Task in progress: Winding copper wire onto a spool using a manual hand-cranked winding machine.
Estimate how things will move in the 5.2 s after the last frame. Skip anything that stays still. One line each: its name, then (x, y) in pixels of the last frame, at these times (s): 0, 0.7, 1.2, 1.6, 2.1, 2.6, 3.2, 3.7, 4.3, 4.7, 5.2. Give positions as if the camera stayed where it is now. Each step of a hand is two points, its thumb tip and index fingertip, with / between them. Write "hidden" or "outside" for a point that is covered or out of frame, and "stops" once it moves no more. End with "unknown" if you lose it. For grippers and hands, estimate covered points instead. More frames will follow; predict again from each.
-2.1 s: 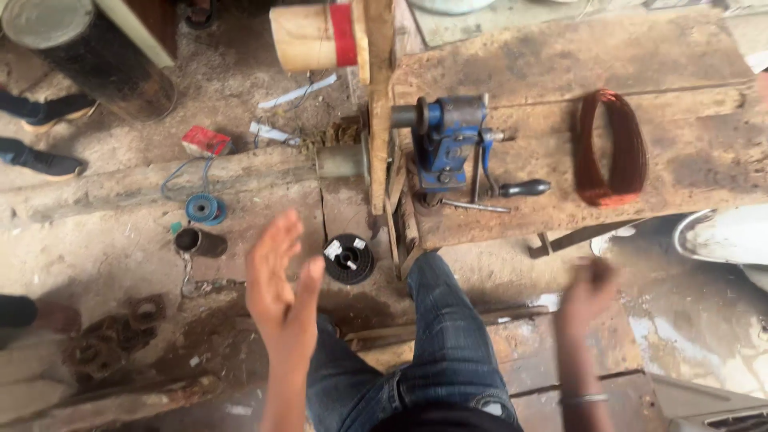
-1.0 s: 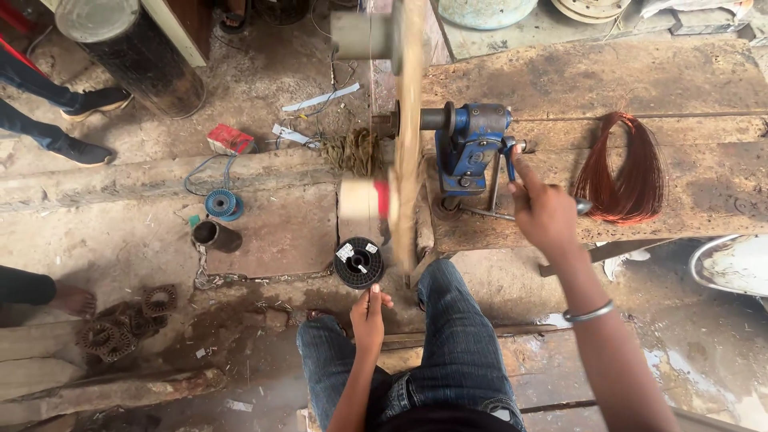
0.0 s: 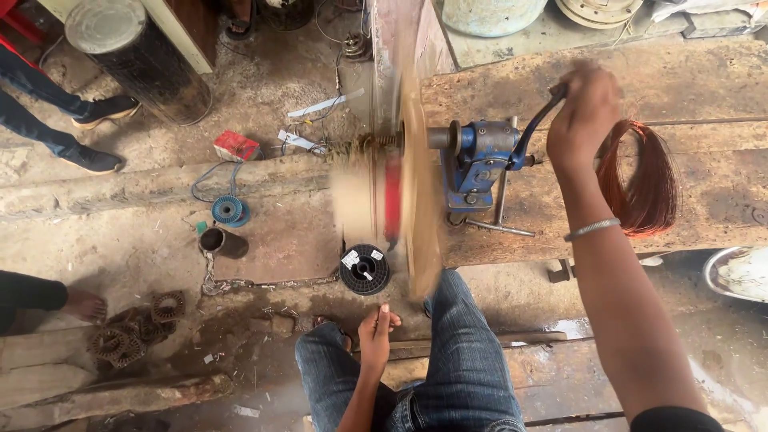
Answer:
blue hand crank with black grip: (576, 88) (535, 185) (588, 213) (591, 103) (539, 149) (555, 222) (579, 94) (535, 166) (581, 219) (595, 117) (606, 51)
wooden winding arm with two cylindrical pegs: (415, 150) (414, 137) (409, 171) (414, 153) (412, 146) (408, 156) (411, 141) (415, 142) (411, 150) (417, 133) (406, 75)
coil of copper wire: hidden (378, 138) (377, 162) (379, 155) (382, 150) (379, 166) (376, 138) (380, 143) (373, 139) (372, 125) (367, 71)
left hand: (385, 306)/(396, 318) (384, 307)/(395, 321) (383, 307)/(395, 319) (385, 307)/(396, 323) (388, 307)/(397, 327) (387, 309)/(395, 328) (387, 311)/(396, 331) (389, 313)/(398, 333) (388, 314)/(397, 332) (384, 312)/(392, 336) (398, 272)/(402, 280)
right hand: (586, 79)/(575, 69) (516, 196)/(519, 181) (565, 209)/(568, 208) (590, 107)/(576, 100) (515, 163)/(514, 139) (543, 225)/(541, 220) (560, 103)/(565, 74) (502, 187)/(516, 156) (573, 221)/(565, 213) (588, 120)/(585, 97) (539, 128)/(532, 87)

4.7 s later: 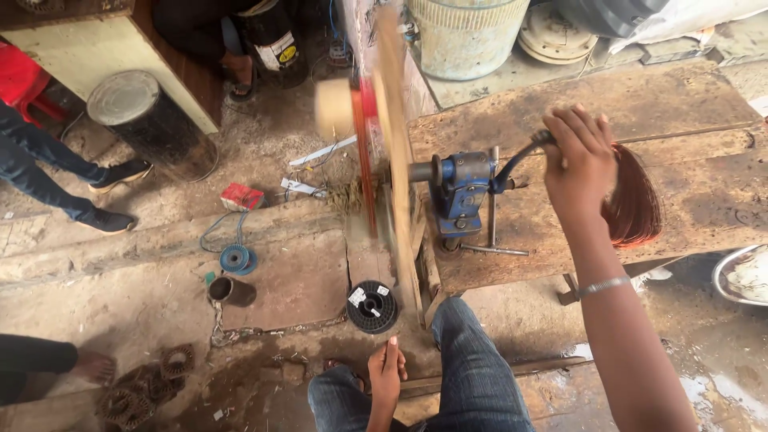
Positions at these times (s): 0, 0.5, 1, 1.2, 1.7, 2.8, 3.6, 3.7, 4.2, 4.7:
blue hand crank with black grip: (562, 136) (562, 79) (523, 209) (541, 227) (574, 199) (521, 187) (567, 162) (562, 135) (518, 150) (542, 231)
wooden winding arm with two cylindrical pegs: (398, 162) (389, 115) (400, 163) (408, 161) (412, 189) (407, 162) (398, 164) (405, 171) (402, 150) (409, 170)
coil of copper wire: (364, 162) (355, 115) (362, 166) (371, 155) (380, 184) (372, 149) (365, 159) (372, 189) (367, 140) (371, 175)
left hand: (391, 340)/(402, 363) (402, 298)/(405, 306) (390, 334)/(394, 361) (394, 335)/(401, 360) (395, 331)/(406, 350) stops
right hand: (552, 138)/(545, 119) (514, 150)/(502, 115) (500, 211)/(505, 200) (518, 232)/(524, 224) (569, 183)/(561, 189) (496, 185)/(501, 173) (549, 146)/(545, 158) (552, 124)/(540, 129) (514, 180)/(497, 128) (516, 237)/(526, 223)

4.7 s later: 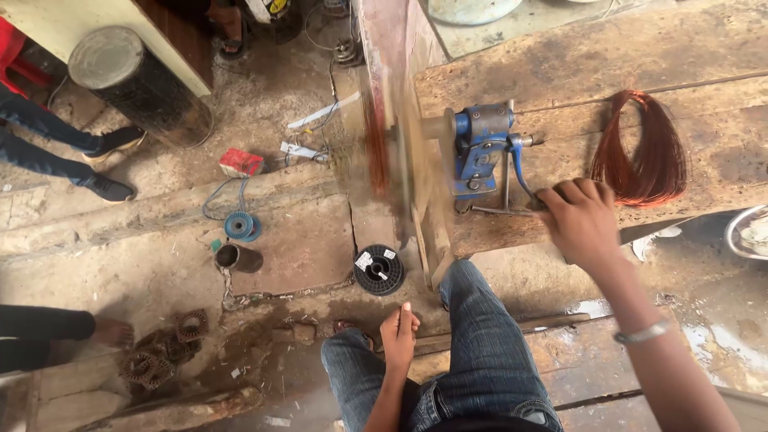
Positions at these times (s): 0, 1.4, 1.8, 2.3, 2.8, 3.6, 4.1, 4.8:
blue hand crank with black grip: (562, 203) (551, 198) (607, 139) (543, 88) (564, 199) (557, 77) (557, 189) (578, 68)
wooden winding arm with two cylindrical pegs: (418, 138) (406, 127) (407, 116) (420, 127) (419, 128) (412, 121) (416, 131) (415, 131)
coil of copper wire: (377, 144) (369, 108) (371, 115) (382, 134) (381, 120) (380, 128) (378, 137) (378, 126)
right hand: (533, 209)/(545, 194) (521, 209)/(535, 191) (608, 130)/(592, 124) (524, 103)/(523, 79) (554, 205)/(543, 196) (541, 77)/(543, 74) (541, 194)/(536, 187) (562, 68)/(558, 60)

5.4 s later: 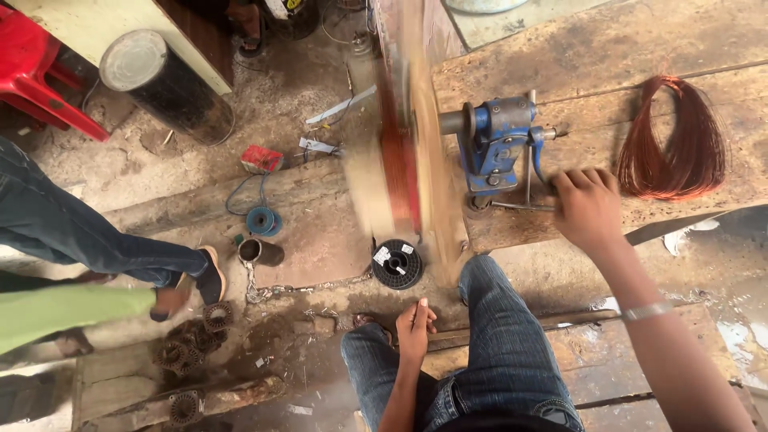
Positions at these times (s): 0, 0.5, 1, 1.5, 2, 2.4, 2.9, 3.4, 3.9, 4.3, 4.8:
blue hand crank with black grip: (574, 188) (624, 91) (556, 127) (604, 189) (572, 61) (554, 163) (623, 139) (556, 95) (553, 166) stops
wooden winding arm with two cylindrical pegs: (430, 138) (426, 126) (424, 127) (421, 126) (424, 118) (424, 139) (424, 138) (431, 145) (448, 162) (433, 124) (422, 155)
coil of copper wire: (395, 156) (387, 133) (386, 127) (386, 127) (389, 114) (390, 153) (395, 156) (397, 153) (398, 164) (386, 147) (388, 151)
left hand: (423, 300)/(432, 317) (423, 301)/(432, 319) (424, 305)/(432, 322) (422, 305)/(430, 321) (419, 306)/(429, 321) (419, 305)/(429, 318) (414, 304)/(427, 316) (418, 296)/(424, 323) (416, 263)/(417, 286) (405, 263)/(425, 276) (390, 248)/(412, 237)
right hand: (560, 195)/(557, 183) (618, 82)/(607, 79) (522, 150)/(523, 108) (591, 179)/(588, 181) (567, 55)/(555, 54) (534, 165)/(531, 160) (594, 121)/(592, 124) (540, 108)/(533, 89) (532, 169)/(535, 159) (453, 216)/(492, 146) (452, 179)/(447, 166)

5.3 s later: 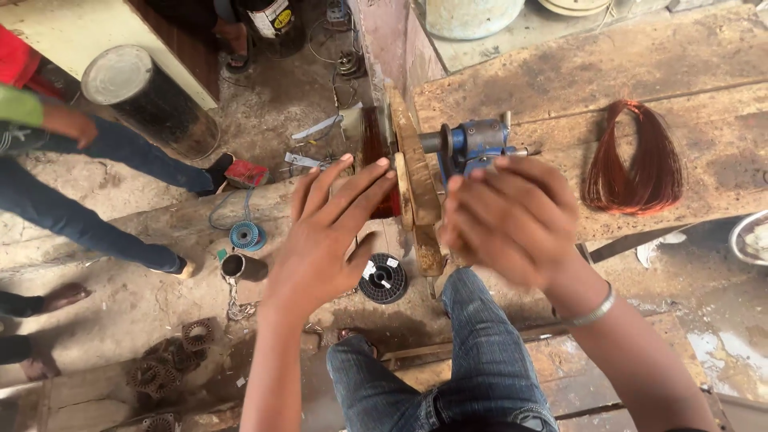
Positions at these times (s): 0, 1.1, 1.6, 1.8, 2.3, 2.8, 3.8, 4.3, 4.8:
wooden winding arm with two cylindrical pegs: (414, 174) (408, 145) (404, 117) (406, 184) stops
coil of copper wire: (377, 162) (373, 143) hidden hidden hidden hidden (373, 166) (372, 180) (373, 175)
left hand: (368, 229)/(391, 176) (386, 190)/(374, 166) (341, 166)/(343, 144) (324, 170)/(322, 143) (332, 172)/(325, 138) (337, 180)/(334, 165) (386, 215)/(357, 237) (410, 342)/(386, 318) (366, 229)/(369, 219)
right hand: (452, 199)/(452, 192) (296, 308)/(270, 272) (359, 186)/(373, 162) (346, 203)/(344, 173) (319, 175)/(329, 178) (340, 132)/(352, 141) (504, 382)/(470, 411) (447, 374)/(438, 370) (459, 201)/(453, 208)

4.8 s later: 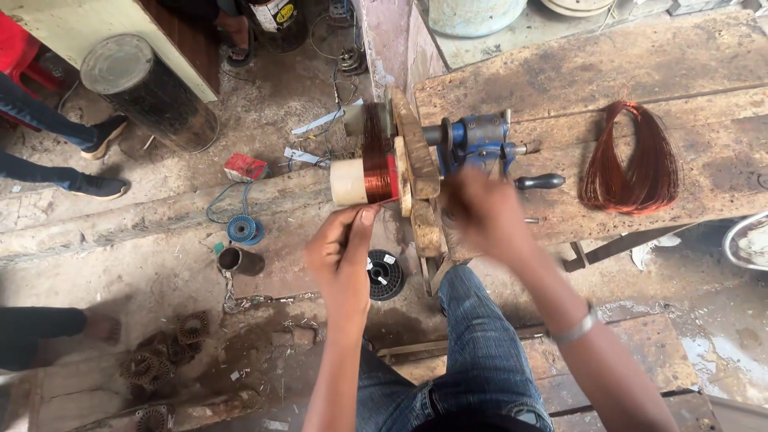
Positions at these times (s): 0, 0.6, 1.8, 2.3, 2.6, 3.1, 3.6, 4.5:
wooden winding arm with two cylindrical pegs: (415, 168) (407, 161) (399, 94) (412, 108) stops
coil of copper wire: (377, 162) (380, 171) (349, 132) (336, 144) (314, 240) (435, 313) (398, 298) (423, 286)
left hand: (369, 214)/(372, 205) (357, 125)/(372, 131) (360, 45)/(350, 76) (320, 58)/(325, 95) (246, 227)/(272, 253) (425, 292)/(422, 285) (408, 303)/(410, 293) (397, 285)/(412, 274)
right hand: (461, 191)/(455, 198) (394, 252)/(392, 244) (384, 176)/(360, 174) (360, 186)/(355, 181) (392, 242)/(390, 225) (448, 280)/(442, 280) (442, 291)/(423, 275) (421, 301)/(418, 278)

